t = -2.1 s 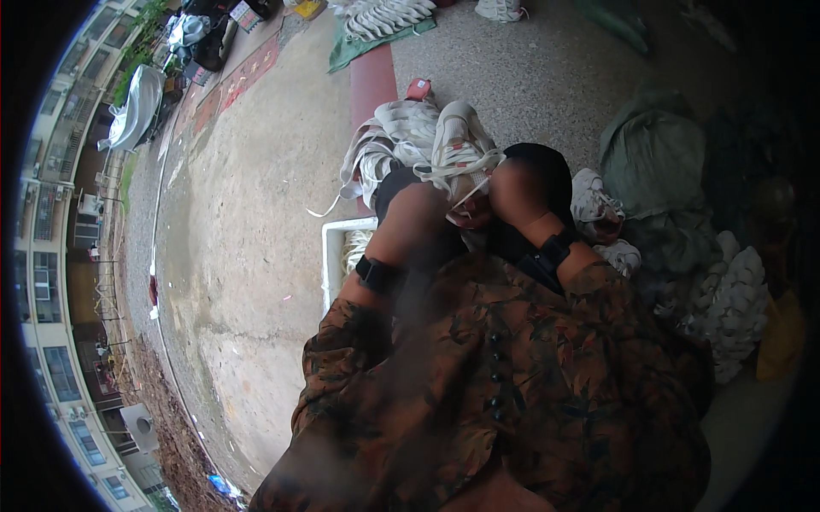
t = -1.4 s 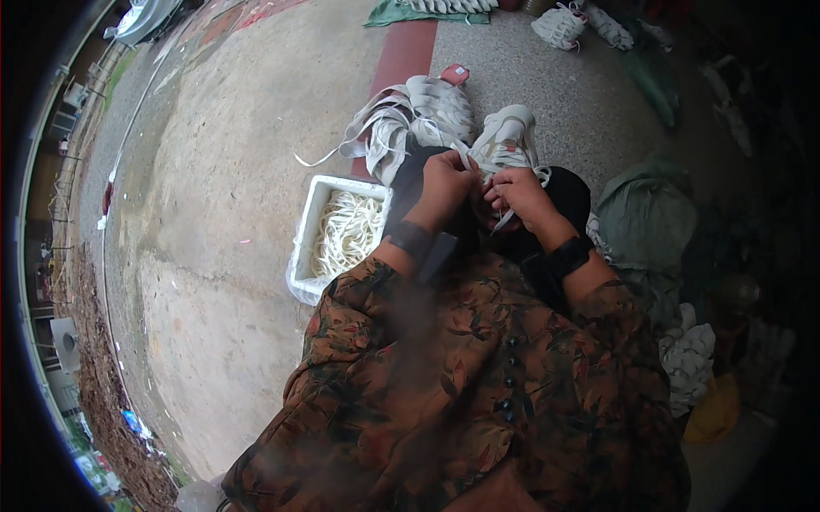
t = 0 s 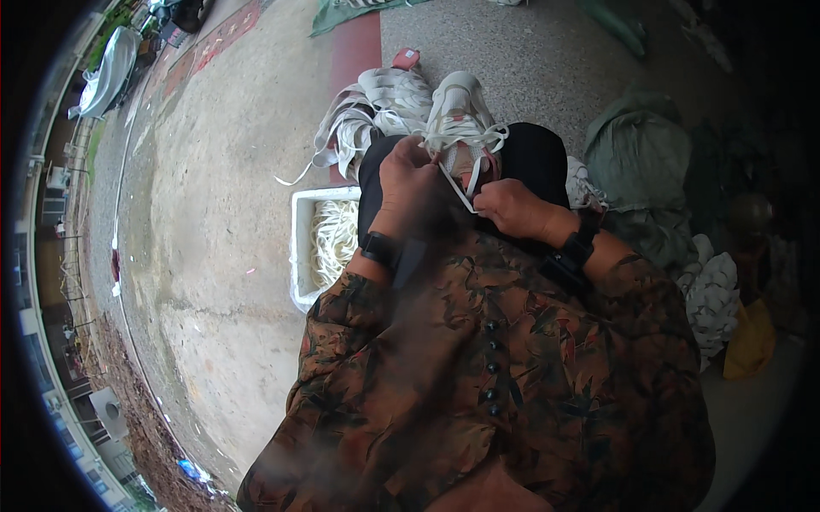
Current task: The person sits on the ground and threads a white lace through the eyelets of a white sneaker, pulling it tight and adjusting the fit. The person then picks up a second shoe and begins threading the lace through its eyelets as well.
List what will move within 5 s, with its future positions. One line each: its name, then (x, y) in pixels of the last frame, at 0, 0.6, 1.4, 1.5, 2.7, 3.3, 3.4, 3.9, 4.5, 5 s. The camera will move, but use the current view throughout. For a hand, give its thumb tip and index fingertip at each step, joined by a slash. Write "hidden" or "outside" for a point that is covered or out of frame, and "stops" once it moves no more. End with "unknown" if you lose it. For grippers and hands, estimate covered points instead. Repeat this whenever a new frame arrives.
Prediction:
stack of white shoe uppers: (461, 154) (461, 154) (450, 130) (450, 128) (459, 135) (464, 135) (460, 132) (425, 142) (465, 152) (457, 130)
laced white shoe upper: (459, 125) (515, 111) (600, 93) (600, 100) (462, 127) (470, 126) (470, 121) (442, 139) (554, 91) (472, 118)
left hand: (434, 162)/(420, 142) (409, 153)/(403, 136) (462, 167)/(462, 153) (471, 169)/(473, 156) (433, 167)/(442, 165) (422, 175)/(430, 166) (429, 188)/(430, 176) (403, 171)/(413, 164) (403, 158)/(417, 164) (413, 166)/(417, 170)
right hand: (481, 213)/(478, 211) (524, 164)/(519, 143) (638, 143)/(646, 109) (639, 147)/(649, 113) (480, 200)/(474, 183) (459, 187)/(464, 172) (450, 191)/(457, 182) (427, 180)/(425, 172) (585, 111)/(574, 83) (455, 183)/(450, 177)

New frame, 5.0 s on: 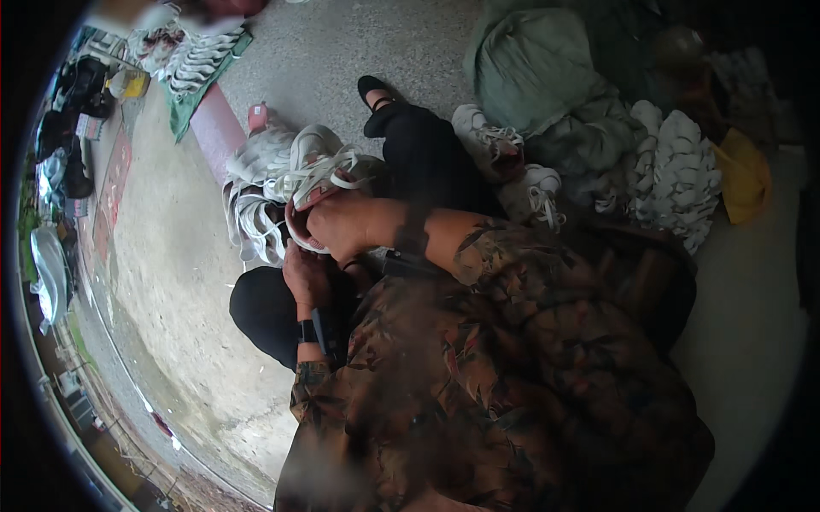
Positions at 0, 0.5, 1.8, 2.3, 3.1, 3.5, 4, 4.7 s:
stack of white shoe uppers: (323, 177) (322, 182) (342, 186) (342, 186) (330, 178) (341, 169) (337, 167) (334, 186)
white shoelace: hidden hidden hidden (257, 364) (286, 330) stops
left hand: (304, 239)/(312, 237) (285, 232)/(290, 232) (276, 230)/(276, 232) (221, 415)/(227, 408) (313, 209)/(318, 211) (335, 203)/(340, 204) (329, 203)/(335, 205) (324, 202)/(339, 179)
right hand: (340, 245)/(335, 238) (342, 216)/(353, 201) (450, 132)/(446, 108) (445, 117)/(441, 97) (365, 228)/(347, 204) (357, 240)/(351, 214) (354, 235)/(342, 204) (375, 248)/(338, 201)

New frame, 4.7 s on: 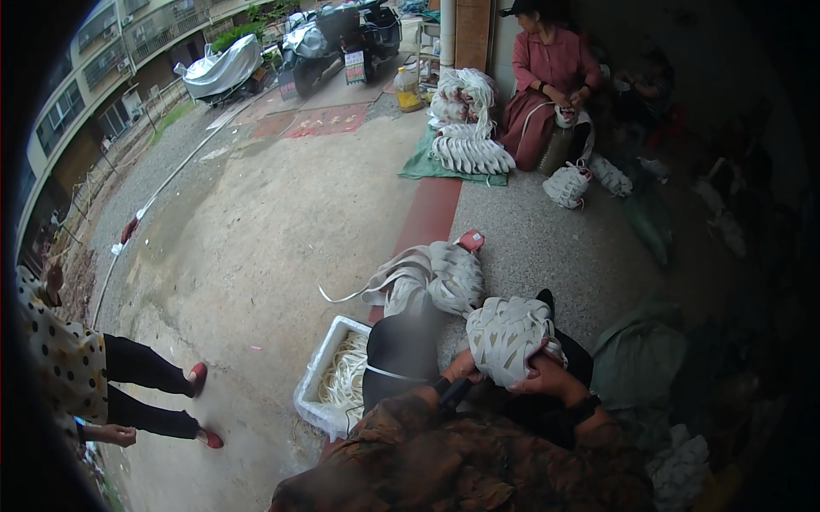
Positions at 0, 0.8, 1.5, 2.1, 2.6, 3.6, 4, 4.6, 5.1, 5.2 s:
stack of white shoe uppers: (510, 338) (508, 344) (504, 328) (530, 323) (533, 326) (540, 330) (538, 329) (536, 327) (512, 319) (508, 315)
laced white shoe upper: hidden hidden (594, 387) (594, 387) (594, 387) (589, 382) (573, 387) (621, 373) (541, 347) (540, 343)
left hand: (491, 339)/(505, 336) (500, 340)/(508, 334) (475, 350)/(487, 335) (507, 344)/(511, 333) (510, 343)/(516, 343) (521, 349)/(517, 349) (510, 347)/(504, 350) (517, 348)/(510, 351) (521, 360)/(531, 352) (518, 357)/(530, 347)
right hand: (512, 389)/(512, 348) (515, 398)/(508, 364) (477, 379)/(496, 373) (465, 360)/(470, 351) (477, 358)/(478, 349) (589, 395)/(592, 402) (558, 419)/(558, 411) (613, 385)/(617, 373) (526, 391)/(537, 351) (529, 384)/(539, 345)

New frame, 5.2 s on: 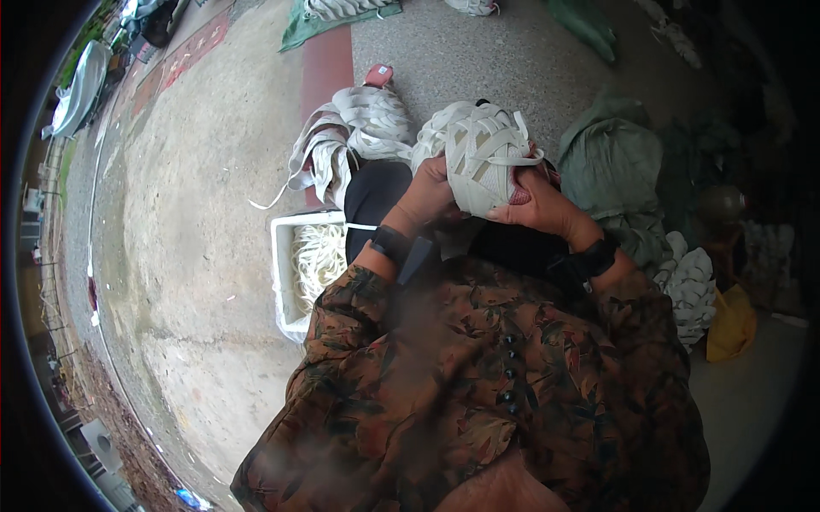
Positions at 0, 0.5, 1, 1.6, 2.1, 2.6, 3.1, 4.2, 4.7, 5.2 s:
stack of white shoe uppers: (438, 138) (454, 154) (465, 117) (461, 127) (479, 131) (468, 143) (451, 149) (439, 153) (454, 142) (459, 142)
laced white shoe upper: (489, 161) (456, 146) hidden hidden hidden hidden hidden hidden hidden hidden
bundle of white shoe uppers: (558, 199) (558, 199) (558, 199) (558, 199) (550, 199) (544, 199) (544, 197) (537, 171) (545, 152) (578, 138)
left hand: (470, 186)/(480, 170) (402, 174)/(406, 170) (485, 165)/(491, 146) (473, 176)/(469, 162) (478, 159)/(473, 160) (454, 166)/(444, 163) (438, 174)/(418, 169) (430, 165)/(417, 159) (442, 169)/(434, 165) (476, 154)/(474, 155)
right hand: (493, 218)/(489, 164) (443, 220)/(443, 204) (447, 189)/(436, 176) (461, 163)/(467, 165) (557, 143)/(557, 156) (531, 239)/(530, 239) (538, 243)/(534, 231) (530, 199)/(531, 192) (532, 178)/(531, 171) (599, 214)/(599, 171)

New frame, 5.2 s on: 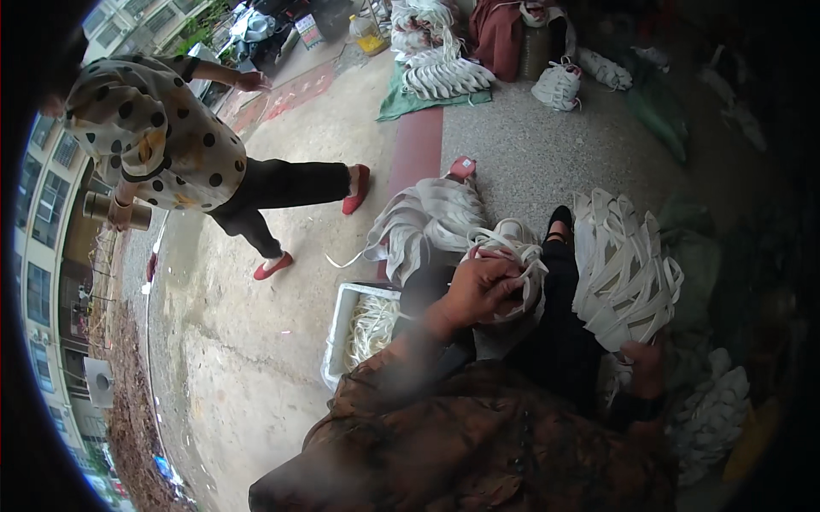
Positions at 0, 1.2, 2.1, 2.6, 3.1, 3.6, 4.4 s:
stack of white shoe uppers: (507, 271) (471, 269) (477, 268) (469, 264) (488, 285) (475, 288) (486, 290)
bundle of white shoe uppers: (623, 271) (547, 268) (551, 276) (530, 270) (538, 273) (496, 263) (481, 276)
left hand: (520, 284)/(518, 284) (521, 308)/(541, 270) (529, 317)/(544, 280) (515, 320)/(539, 290) (481, 283)/(479, 269) (435, 277)/(434, 262) (555, 274)/(581, 276)
right hand: (626, 348)/(638, 303) (563, 343)/(560, 326) (555, 377)/(551, 329) (535, 363)/(525, 316) (538, 347)/(533, 305) (490, 333)/(499, 299) (535, 322)/(543, 324)

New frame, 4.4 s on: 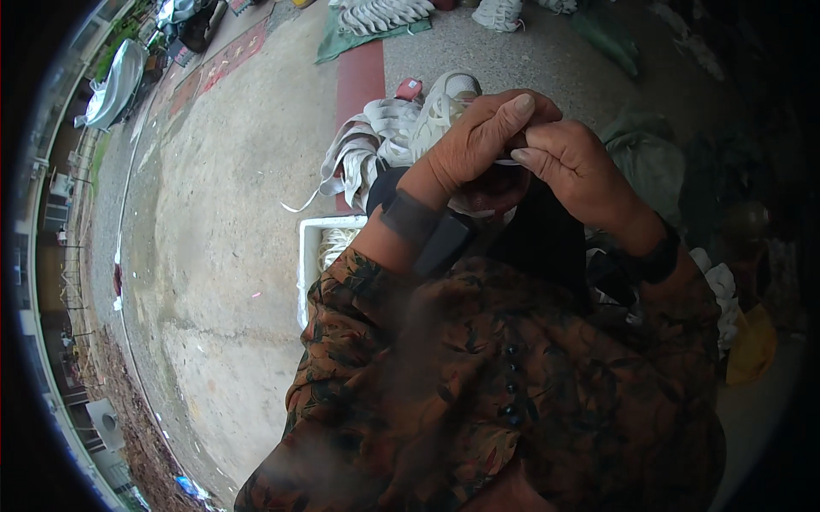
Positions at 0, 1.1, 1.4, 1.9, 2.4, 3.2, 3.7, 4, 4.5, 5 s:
stack of white shoe uppers: (459, 134) (466, 135) (466, 140) (501, 152) (530, 166) (546, 143) (538, 145) (527, 147) (462, 114) (466, 109)
white shoelace: hidden (491, 136) (509, 145) (608, 142) (502, 145) (480, 163) (489, 157) (495, 167) (443, 197) (496, 168)
small stack of white shoe uppers: hidden hidden hidden (604, 276) (604, 276) (595, 266) (614, 273) (672, 248) (590, 190) (627, 175)
left hand: (529, 95)/(555, 118) (536, 102)/(535, 139) (535, 96)/(539, 138) (536, 157)/(527, 179) (526, 140)/(505, 150) (532, 145)/(507, 163) (531, 150)/(500, 160) (526, 167)/(505, 175) (489, 227)/(529, 190) (551, 161)/(551, 172)
right hand: (520, 156)/(528, 163) (474, 272)/(474, 255) (440, 248)/(442, 244) (774, 122)/(742, 102) (574, 313)/(571, 307) (556, 299)/(548, 287) (575, 295)/(577, 297) (684, 271)/(674, 259) (589, 252)/(568, 248) (616, 265)/(605, 251)

